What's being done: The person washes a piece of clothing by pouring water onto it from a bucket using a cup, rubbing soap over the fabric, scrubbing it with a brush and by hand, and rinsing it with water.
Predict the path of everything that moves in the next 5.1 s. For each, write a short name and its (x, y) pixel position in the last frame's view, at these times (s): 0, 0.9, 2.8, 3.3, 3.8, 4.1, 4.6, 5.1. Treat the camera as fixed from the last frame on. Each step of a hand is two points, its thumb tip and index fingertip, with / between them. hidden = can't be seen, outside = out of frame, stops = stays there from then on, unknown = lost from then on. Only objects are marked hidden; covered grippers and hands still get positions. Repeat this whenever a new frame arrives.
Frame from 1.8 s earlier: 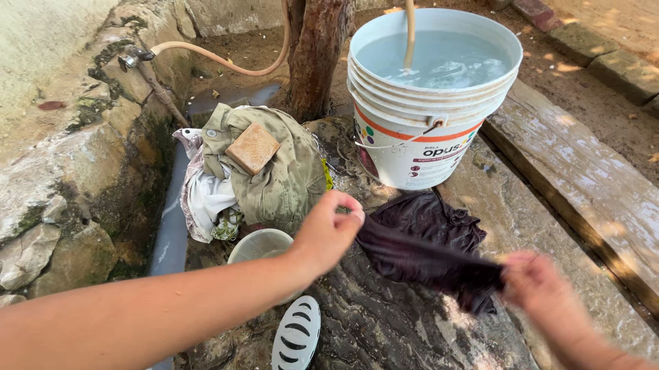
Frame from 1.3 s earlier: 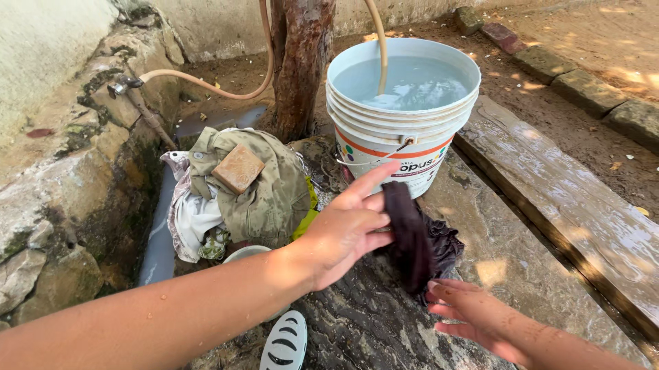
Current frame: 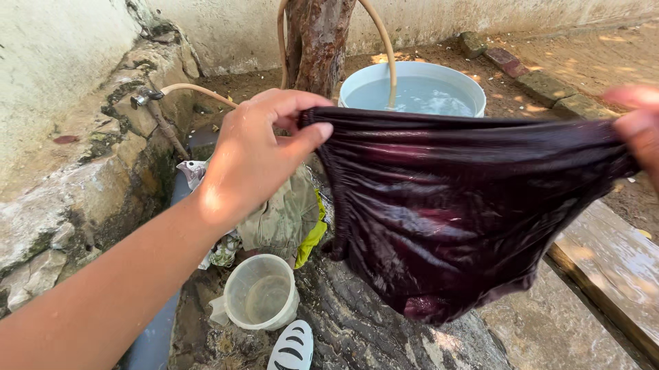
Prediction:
dark purple garment: (453, 206) (399, 326) (385, 297) (388, 303) (391, 336) (412, 357) (389, 346) (382, 312)
translucent plastic mug: (261, 293) (261, 293) (409, 102) (410, 104) (374, 145) (352, 284) (247, 314) (243, 314)
left hand: (321, 134)/(322, 109) (249, 307)/(247, 309) (387, 99)/(411, 66) (389, 98)/(393, 91) (339, 112)/(344, 123) (330, 266)/(335, 251) (226, 311)/(237, 290) (267, 184)/(270, 169)

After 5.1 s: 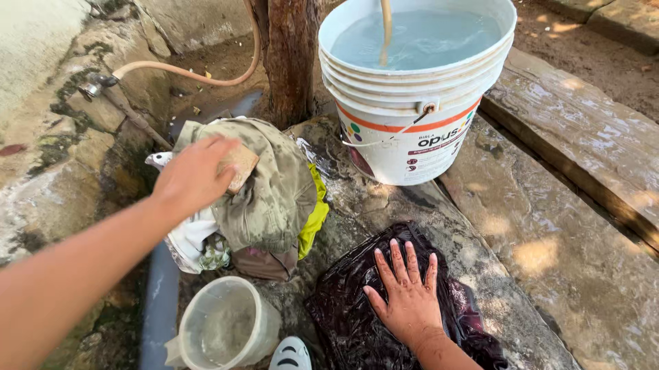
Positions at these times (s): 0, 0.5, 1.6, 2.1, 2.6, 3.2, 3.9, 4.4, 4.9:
dark purple garment: (396, 308) (407, 306) (427, 323) (445, 345) (440, 336) (437, 330) (417, 300) (431, 305) (421, 302)
brown soap bar: (237, 164) (217, 140) outside hidden hidden (418, 278) hidden hidden (380, 296)
left hand: (235, 170)/(237, 150) (241, 163)/(216, 125) outside outside outside (445, 287)/(434, 272) (451, 256)/(439, 230) (439, 254)/(429, 228) (383, 296)/(378, 262)
right hand: (367, 287)/(379, 247) (382, 263)/(392, 222) outside outside outside (478, 360)/(467, 293) (450, 301)/(488, 256) (445, 299)/(489, 252) (430, 300)/(433, 262)

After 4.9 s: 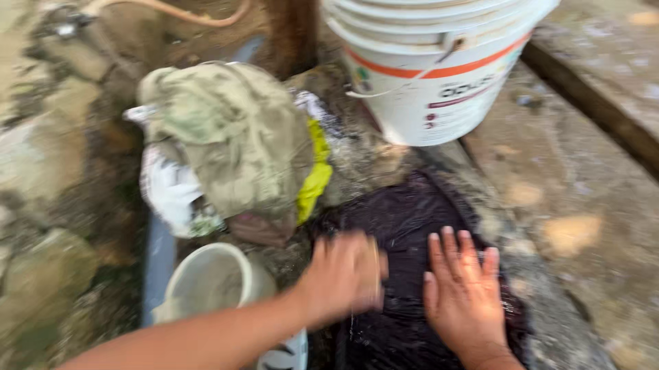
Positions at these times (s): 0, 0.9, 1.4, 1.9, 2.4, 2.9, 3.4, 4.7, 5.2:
dark purple garment: (417, 277) (409, 298) (435, 294) (440, 293) (430, 312) (409, 135) (399, 295) (388, 280) (397, 271)
brown soap bar: (373, 269) (363, 301) (369, 289) (375, 278) (381, 266) (143, 17) (356, 359) hidden (369, 260)
left hand: (376, 268)/(374, 232) (354, 294)/(340, 276) (408, 252)/(391, 233) (426, 276)/(421, 239) (381, 293)/(382, 242) (183, 76)/outside outside/(345, 351) outside (379, 267)/(370, 237)
right hand: (427, 276)/(435, 235) (430, 292)/(427, 251) (465, 268)/(472, 224) (454, 297)/(484, 253) (448, 227)/(454, 207) (528, 10)/outside outside outside outside/(383, 341)

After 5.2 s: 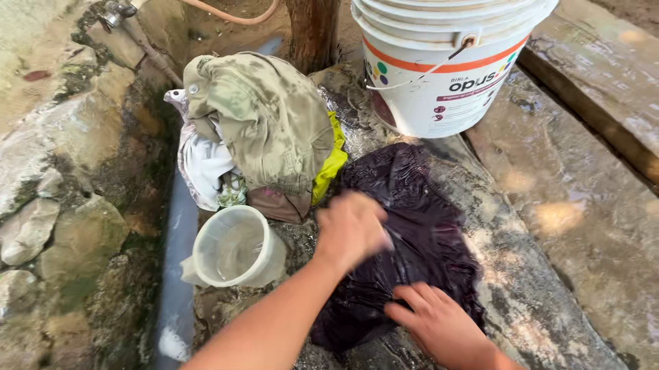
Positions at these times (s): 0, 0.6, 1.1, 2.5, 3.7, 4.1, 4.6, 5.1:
dark purple garment: (402, 247) (391, 269) (378, 274) (397, 272) (387, 268) (373, 252) (383, 255) (401, 303)
brown soap bar: (378, 234) (361, 230) hidden (367, 289) (384, 286) (282, 109) (248, 110) (248, 110)
left hand: (386, 241)/(380, 215) (369, 260)/(367, 222) (403, 260)/(393, 252) (372, 282)/(363, 247) (376, 307)/(389, 288) (293, 140)/(290, 101) (347, 177)/(339, 163) (390, 208)/(391, 211)
right hand: (405, 335)/(386, 306) (406, 294)/(394, 274) (427, 298)/(462, 251) (394, 280)/(404, 239) (429, 227)/(407, 200) (374, 250)/(385, 212) (376, 232)/(395, 194) (406, 199)/(405, 207)

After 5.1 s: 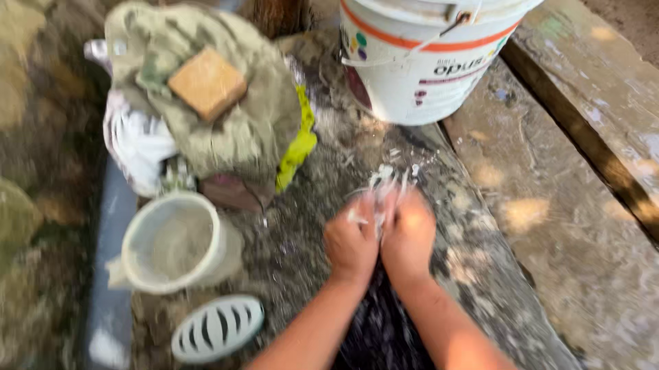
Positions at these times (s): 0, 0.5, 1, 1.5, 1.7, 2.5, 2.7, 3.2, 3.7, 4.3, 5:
dark purple garment: (379, 303) (377, 294) (378, 225) (376, 255) (381, 241) (384, 244) (379, 257) (416, 277) (457, 140) (383, 236) (375, 233)
white oval scrub brush: (217, 328) (217, 328) (217, 328) (217, 328) (217, 328) (217, 328) (217, 328) (217, 328) (217, 328) (235, 337) (374, 335)
left hand: (371, 198)/(372, 201) (374, 212)/(378, 216) (374, 229)/(375, 225) (375, 231)/(372, 224) (377, 212)/(370, 223) (370, 250)/(391, 211) (373, 278)/(393, 215) (304, 234)/(354, 159) (209, 146)/(250, 132) (282, 323)/(297, 278) (366, 252)/(360, 221)
right hand: (391, 189)/(387, 196) (392, 212)/(389, 202) (403, 224)/(399, 226) (396, 233)/(394, 231) (398, 219)/(397, 231) (410, 234)/(421, 199) (457, 299)/(442, 212) (602, 240)/(585, 184) (604, 148)/(616, 103) (458, 356)/(433, 333) (476, 365)/(441, 345)

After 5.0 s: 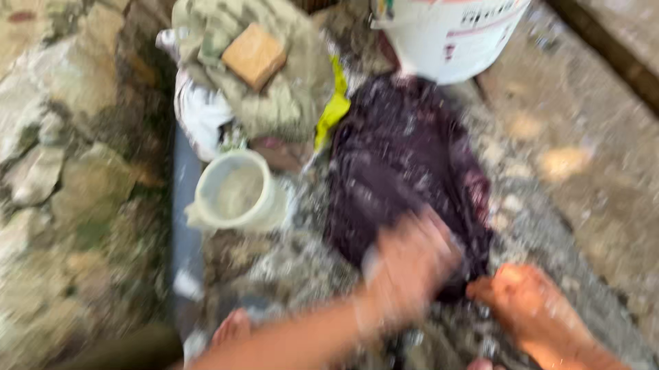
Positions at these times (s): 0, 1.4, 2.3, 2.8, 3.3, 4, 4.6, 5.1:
dark purple garment: (407, 185) (410, 190) (415, 183) (413, 189) (406, 196) (401, 192) stops
translucent plastic mug: (238, 191) (238, 191) (238, 191) (238, 191) (261, 180) (261, 184) stops
white oval scrub brush: (402, 262) (435, 277) (374, 204) (297, 288) stops
left hand: (397, 199)/(392, 173) (399, 162)/(387, 139) (385, 198)/(390, 168) (274, 247)/(267, 234) (271, 208)/(226, 186) (268, 203)/(240, 194) (390, 269)/(380, 221) (393, 271)/(388, 226)
right hand: (502, 299)/(469, 283) (501, 309)/(476, 293) (494, 326)/(471, 300) (440, 251)/(436, 231) (463, 178)/(478, 168) (406, 199)/(413, 196) (416, 189)/(421, 187) (422, 185)/(426, 180)

